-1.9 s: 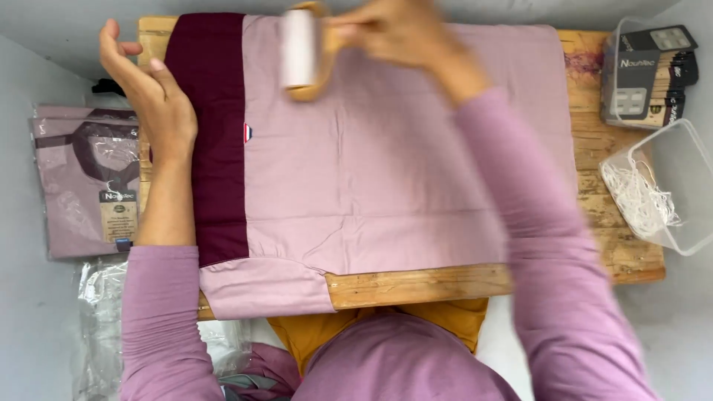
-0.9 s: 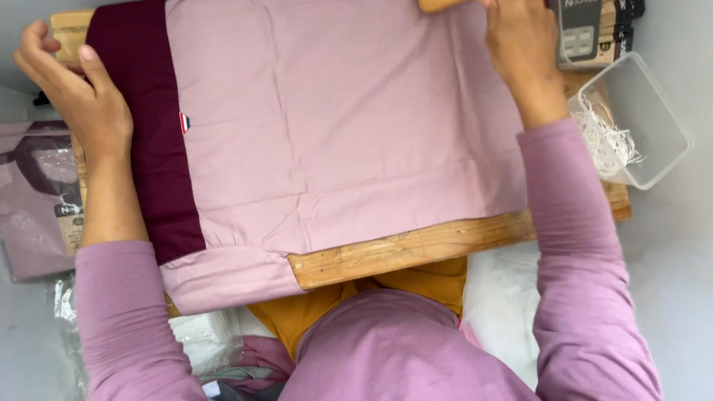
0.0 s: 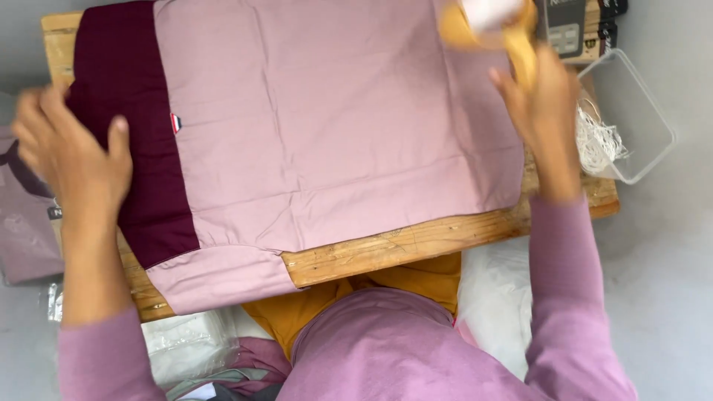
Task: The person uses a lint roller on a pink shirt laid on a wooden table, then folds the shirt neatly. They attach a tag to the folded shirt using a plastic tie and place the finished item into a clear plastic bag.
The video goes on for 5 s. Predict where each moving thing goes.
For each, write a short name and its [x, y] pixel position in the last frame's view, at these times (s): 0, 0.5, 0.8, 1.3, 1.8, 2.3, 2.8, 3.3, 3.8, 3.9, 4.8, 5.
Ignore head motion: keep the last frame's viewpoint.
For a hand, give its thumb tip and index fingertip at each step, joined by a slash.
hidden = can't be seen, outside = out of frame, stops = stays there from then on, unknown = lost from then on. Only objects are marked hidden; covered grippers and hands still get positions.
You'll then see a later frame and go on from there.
pink shirt with maroon collar: [306, 117] [321, 125] [321, 157] [321, 157] [321, 157] [321, 157] [321, 157] [321, 157] [321, 157] [321, 157] [313, 179] [312, 174]
yellow lint roller: [501, 31] [508, 157] [561, 201] [185, 57] [437, 73] [310, 39] [333, 8] [489, 150] [464, 12] [474, 62] [123, 44] [179, 92]
left hand: [119, 124]/[63, 88] [165, 260]/[131, 237] [152, 302]/[106, 277] [77, 71]/[83, 54] [108, 79]/[72, 50] [109, 81]/[71, 49] [111, 82]/[76, 47] [105, 78]/[74, 45] [106, 82]/[71, 48] [102, 82]/[70, 48] [172, 183]/[185, 174] [171, 182]/[184, 173]
right hand: [493, 73]/[525, 72] [517, 187]/[530, 196] [556, 232]/[594, 236] [207, 58]/[185, 46] [460, 61]/[449, 50] [335, 23]/[312, 18] [360, 4]/outside [505, 184]/[505, 146] [470, 39]/[475, 12] [480, 93]/[483, 63] [161, 67]/[144, 51] [217, 106]/[197, 98]

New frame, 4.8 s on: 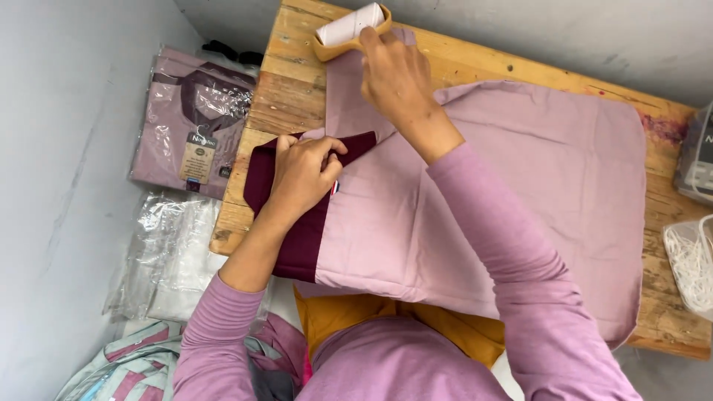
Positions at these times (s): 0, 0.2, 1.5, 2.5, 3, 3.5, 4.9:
pink shirt with maroon collar: [435, 200] [435, 196] [444, 189] [451, 191] [436, 176] [428, 189] [426, 181]
yellow lint roller: [356, 37] [386, 89] [387, 66] [593, 122] [647, 122] [659, 132] [659, 132]
left hand: [333, 155]/[344, 152] [331, 154]/[343, 151] [330, 155]/[342, 150] [329, 75]/[347, 70] [309, 75]/[308, 46] [242, 285]/[239, 269] [274, 203]/[254, 181]
right hand: [376, 64]/[373, 48] [412, 111]/[401, 99] [416, 83]/[396, 62] [648, 159]/[652, 134] [664, 161]/[684, 132] [586, 343]/[585, 345] [601, 293]/[611, 298]

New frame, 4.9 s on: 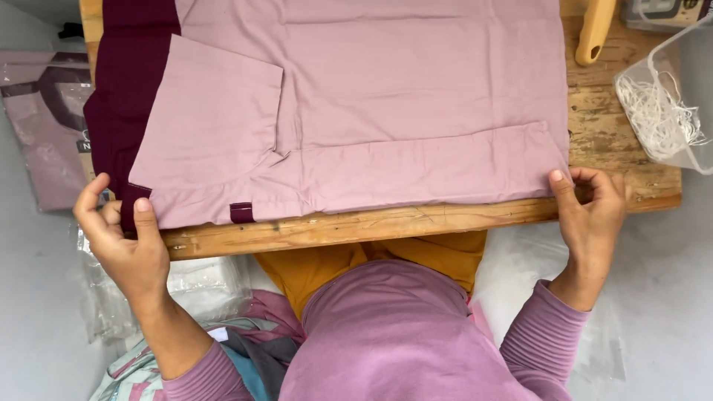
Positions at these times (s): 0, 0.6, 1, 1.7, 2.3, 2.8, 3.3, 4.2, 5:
pink shirt with maroon collar: [334, 111] [343, 115] [341, 107] [348, 103] [346, 95] [367, 104] [344, 115] [349, 127] [358, 138]
left hand: [139, 197]/[104, 179] [308, 223]/[304, 184] [226, 226]/[205, 189] [138, 171]/[170, 167] [177, 151]/[152, 135] outside [106, 17]/[107, 16] [123, 46]/[132, 27] [137, 75]/[136, 52]
right hand: [555, 175]/[567, 177] [313, 232]/[306, 189] [529, 182]/[557, 143] [257, 127]/[260, 105] [306, 243]/[287, 200] outside [550, 3]/[556, 30] [430, 27]/outside [289, 81]/[295, 56]

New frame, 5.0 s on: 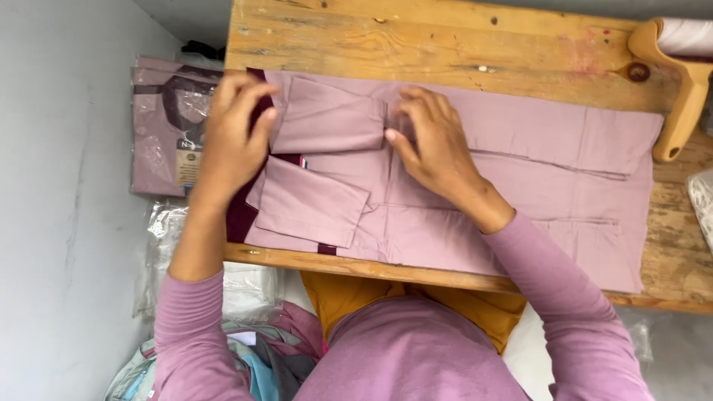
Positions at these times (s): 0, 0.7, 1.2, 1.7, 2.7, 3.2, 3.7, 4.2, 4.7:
pink shirt with maroon collar: [435, 189] [450, 186] [457, 184] [417, 179] [487, 179] [452, 187] stops
left hand: [273, 109]/[275, 91] [555, 106]/[564, 93] [619, 87]/[631, 96] [583, 118]/[609, 133] [431, 108]/[459, 92] [379, 122]/[399, 103] [426, 212]/[425, 157] [444, 195]/[443, 137] [441, 197]/[439, 141]
right hand: [389, 133]/[397, 112] [611, 257]/[649, 265] [563, 275]/[570, 270] [575, 263]/[587, 252] [437, 260]/[445, 272] [380, 257]/[384, 265] [488, 285]/[510, 241] [481, 206]/[492, 157] [467, 186]/[486, 137]

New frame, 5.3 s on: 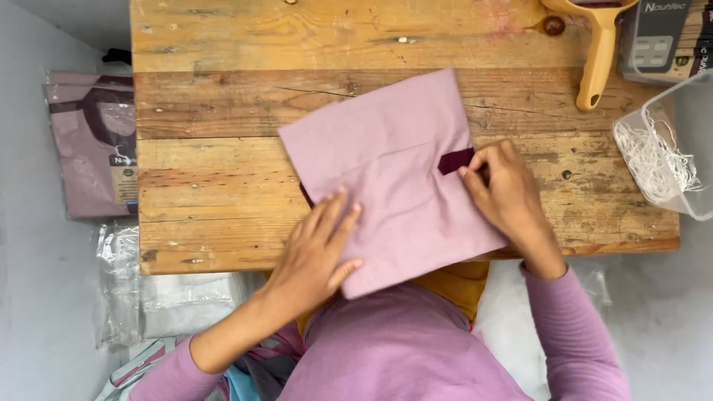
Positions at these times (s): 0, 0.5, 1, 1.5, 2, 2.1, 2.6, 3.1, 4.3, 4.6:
pink shirt with maroon collar: [392, 180] [405, 184] [431, 140] [404, 173] stops
left hand: [361, 263]/[362, 207] [381, 252]/[399, 248] [407, 125]/[429, 100] [286, 202]/[271, 205] [310, 199]/[300, 175] [315, 137]/[318, 119] [318, 129]/[313, 91] [386, 233]/[359, 180] [398, 171]/[392, 172] [399, 173]/[391, 172]
right hand: [462, 175]/[476, 170] [451, 154]/[461, 112] [467, 238]/[422, 238] [512, 225]/[512, 226] [506, 217]/[519, 203] [513, 155]/[514, 138] [471, 118]/[491, 85] [458, 232]/[477, 188] [403, 174]/[412, 175] [405, 173]/[412, 173]

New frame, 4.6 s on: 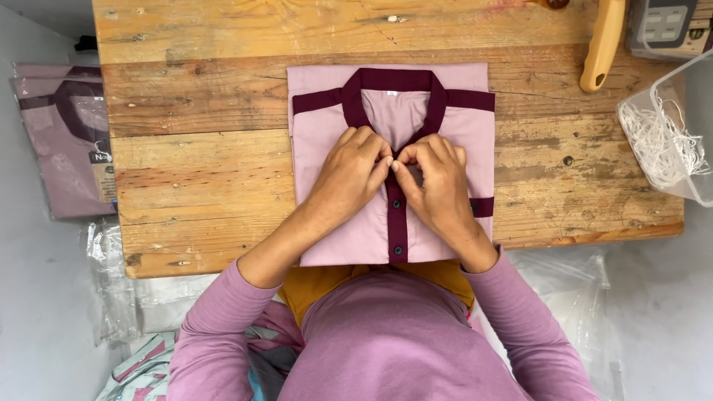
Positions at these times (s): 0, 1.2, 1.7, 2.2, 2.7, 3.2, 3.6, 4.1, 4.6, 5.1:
white tag tie string: hidden hidden hidden hidden [709, 88] [439, 167] [403, 180] [422, 189] [410, 162] [407, 163]
left hand: [390, 164]/[381, 163] [389, 162]/[384, 167] [402, 165]/[403, 162] [410, 166]/[406, 165] [411, 169]/[407, 161] [432, 185]/[431, 155] [402, 175]/[401, 165] [420, 188]/[422, 184] [399, 159]/[401, 154] [395, 167]/[396, 159]
right hand: [396, 163]/[403, 164] [391, 167]/[404, 155] [523, 167]/[514, 159] [668, 99]/[670, 94] outside [458, 163]/[461, 160] [399, 178]/[409, 179] [421, 192]/[425, 189] [407, 162]/[411, 164] [408, 162]/[410, 165]

